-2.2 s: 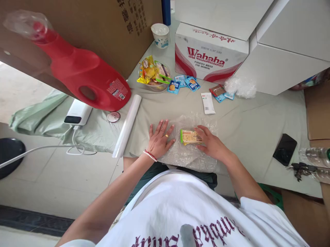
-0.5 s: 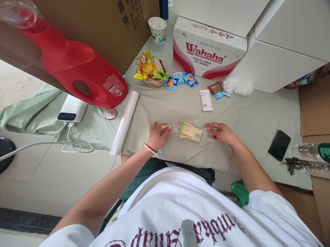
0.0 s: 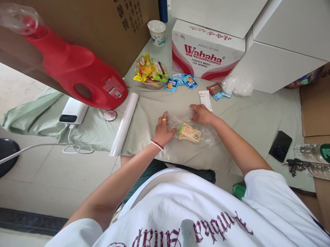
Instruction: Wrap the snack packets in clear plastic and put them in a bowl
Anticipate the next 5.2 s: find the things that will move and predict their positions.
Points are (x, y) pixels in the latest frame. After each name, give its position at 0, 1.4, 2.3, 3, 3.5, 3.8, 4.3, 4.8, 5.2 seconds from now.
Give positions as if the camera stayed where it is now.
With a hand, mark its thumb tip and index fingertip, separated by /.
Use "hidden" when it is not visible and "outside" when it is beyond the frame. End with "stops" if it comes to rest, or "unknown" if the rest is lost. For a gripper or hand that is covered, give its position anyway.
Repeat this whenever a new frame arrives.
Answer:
yellow and green snack packet: (190, 133) (191, 131) (191, 134) (185, 129) (185, 127) (191, 132) (260, 106) (260, 96) (262, 95)
clear plastic wrap sheet: (190, 131) (198, 134) (196, 138) (185, 130) (185, 127) (191, 132) (260, 106) (260, 96) (262, 95)
left hand: (175, 128)/(167, 112) (188, 142)/(192, 131) (186, 144)/(191, 133) (186, 147)/(190, 142) (163, 144)/(168, 145) (184, 139)/(183, 129) (177, 138)/(179, 132) (158, 137)/(160, 130) (153, 87)/(150, 84)
right hand: (192, 118)/(190, 108) (212, 125)/(215, 120) (202, 143)/(203, 145) (189, 131)/(185, 129) (188, 131)/(183, 124) (195, 126)/(192, 123) (258, 107)/(265, 104) (264, 85)/(265, 88) (253, 131)/(249, 127)

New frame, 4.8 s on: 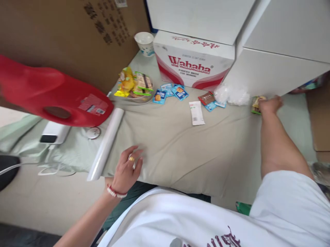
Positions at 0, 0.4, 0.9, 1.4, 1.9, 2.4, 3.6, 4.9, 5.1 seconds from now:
yellow and green snack packet: (258, 105) (260, 106) (260, 106) (260, 106) (260, 106) (256, 105) (181, 148) (262, 127) (262, 127)
clear plastic wrap sheet: (258, 105) (260, 106) (260, 106) (260, 106) (260, 106) (256, 105) (181, 148) (251, 128) (262, 125)
clear plastic bowl: (137, 93) (138, 91) (166, 116) (183, 92) (166, 161) (161, 159) (184, 150) (268, 125) (268, 125)
clear plastic wrap sheet: hidden hidden hidden hidden hidden hidden hidden (224, 107) (208, 136)
crumpled clear plastic wad: hidden hidden hidden hidden hidden hidden hidden (230, 108) (212, 133)
pile of assorted snack packets: (134, 84) (135, 83) (165, 110) (182, 98) (186, 98) stops
left hand: (140, 158)/(143, 150) (138, 102)/(135, 98) (162, 128)/(163, 130) (170, 94)/(165, 98) (154, 181)/(160, 183) (155, 180)/(161, 182) (155, 161)/(159, 156) (157, 159)/(160, 158) (165, 157)/(166, 160)
right hand: (262, 94)/(263, 96) (251, 147)/(246, 143) (248, 161)/(243, 158) (248, 161)/(243, 158) (270, 131)/(268, 129) (255, 101)/(257, 105) (181, 173)/(178, 163) (239, 106)/(237, 105) (219, 132)/(218, 131)

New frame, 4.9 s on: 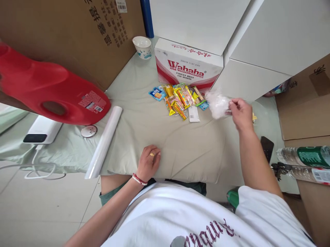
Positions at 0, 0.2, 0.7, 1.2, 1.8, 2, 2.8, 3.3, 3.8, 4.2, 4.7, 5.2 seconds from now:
clear plastic wrap sheet: (241, 119) (248, 117) stops
clear plastic wrap sheet: (217, 105) (204, 130) (173, 144) (170, 142) (171, 145) (172, 146) (173, 152) (173, 155) (177, 153) (178, 152) (181, 149) (188, 152)
crumpled clear plastic wad: (221, 106) (209, 127) (193, 142) (205, 127) (220, 108) stops
left hand: (159, 153)/(161, 152) (167, 149)/(168, 153) (177, 143)/(176, 142) (171, 142)/(174, 144) (170, 144)/(173, 153) (171, 146)/(172, 158) (168, 146)/(165, 148) (175, 153)/(170, 148) (175, 154)/(170, 145) (184, 161)/(178, 145) (155, 144)/(152, 145) (178, 158)/(176, 150)
right hand: (228, 104)/(227, 104) (213, 125)/(213, 126) (199, 140)/(200, 140) unknown

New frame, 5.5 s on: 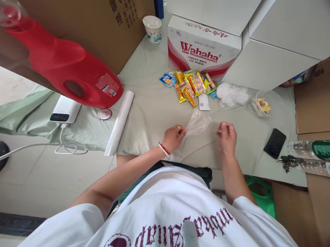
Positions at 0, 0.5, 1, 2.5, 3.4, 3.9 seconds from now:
clear plastic wrap sheet: (196, 124) (190, 123) (184, 134) (181, 135) (180, 134) (188, 135)
left hand: (186, 131)/(185, 135) (181, 122)/(178, 129) (178, 121)/(177, 130) (172, 134)/(168, 131) (153, 138)/(149, 133) (169, 132)/(173, 130)
right hand: (221, 123)/(219, 125) (193, 127)/(194, 130) (194, 130)/(191, 130) (187, 131)/(189, 134) (205, 132)/(207, 134) (207, 133)/(207, 132)

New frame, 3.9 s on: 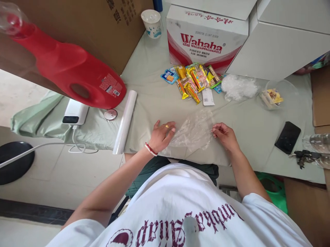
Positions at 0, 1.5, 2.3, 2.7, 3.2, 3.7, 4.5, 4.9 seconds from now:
pink snack packet: (200, 78) (200, 78) (200, 78) (200, 78) (200, 78) (200, 78) (201, 79) (202, 93)
left hand: (174, 129)/(178, 127) (168, 119)/(168, 119) (180, 138)/(176, 117) (181, 139)/(175, 116) (180, 141)/(181, 123) (174, 151)/(175, 124) unknown
right hand: (212, 129)/(213, 129) (216, 127)/(215, 127) (223, 127)/(224, 125) (197, 119)/(195, 121) (187, 120)/(185, 111) (218, 172)/(210, 167) (203, 83)/(207, 81) (205, 94)/(205, 93)

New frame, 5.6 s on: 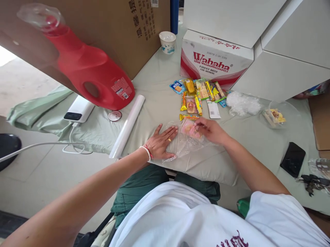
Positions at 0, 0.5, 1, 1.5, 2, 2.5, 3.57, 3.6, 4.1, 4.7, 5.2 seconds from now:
clear plastic wrap sheet: (193, 145) (193, 146) (192, 154) (192, 154) (192, 154) (192, 154) (192, 154) (192, 154) (192, 154) (194, 145) (192, 136)
pink snack packet: (192, 129) (213, 177) (233, 145) stops
bunch of yellow snack sticks: (189, 117) (189, 117) (189, 117) (191, 111) (210, 98) (212, 95) (187, 140) (187, 141) (192, 142) (194, 142) (194, 142)
left hand: (176, 156)/(178, 131) (177, 157)/(179, 131) (176, 159)/(179, 133) (176, 159)/(180, 133) (176, 159)/(180, 133) (176, 158)/(180, 133) (177, 158)/(180, 133) (177, 158)/(180, 133) (175, 154)/(179, 133) (171, 160)/(175, 150) (159, 133)/(158, 128)
right hand: (195, 127)/(193, 128) (218, 171)/(220, 169) (231, 122)/(233, 125) (196, 112)/(196, 106) (205, 104)/(211, 105) (205, 105)/(209, 100) (186, 150)/(189, 134) (186, 151)/(188, 134) (195, 151)/(193, 134) (215, 151)/(211, 152) (205, 125)/(205, 116)

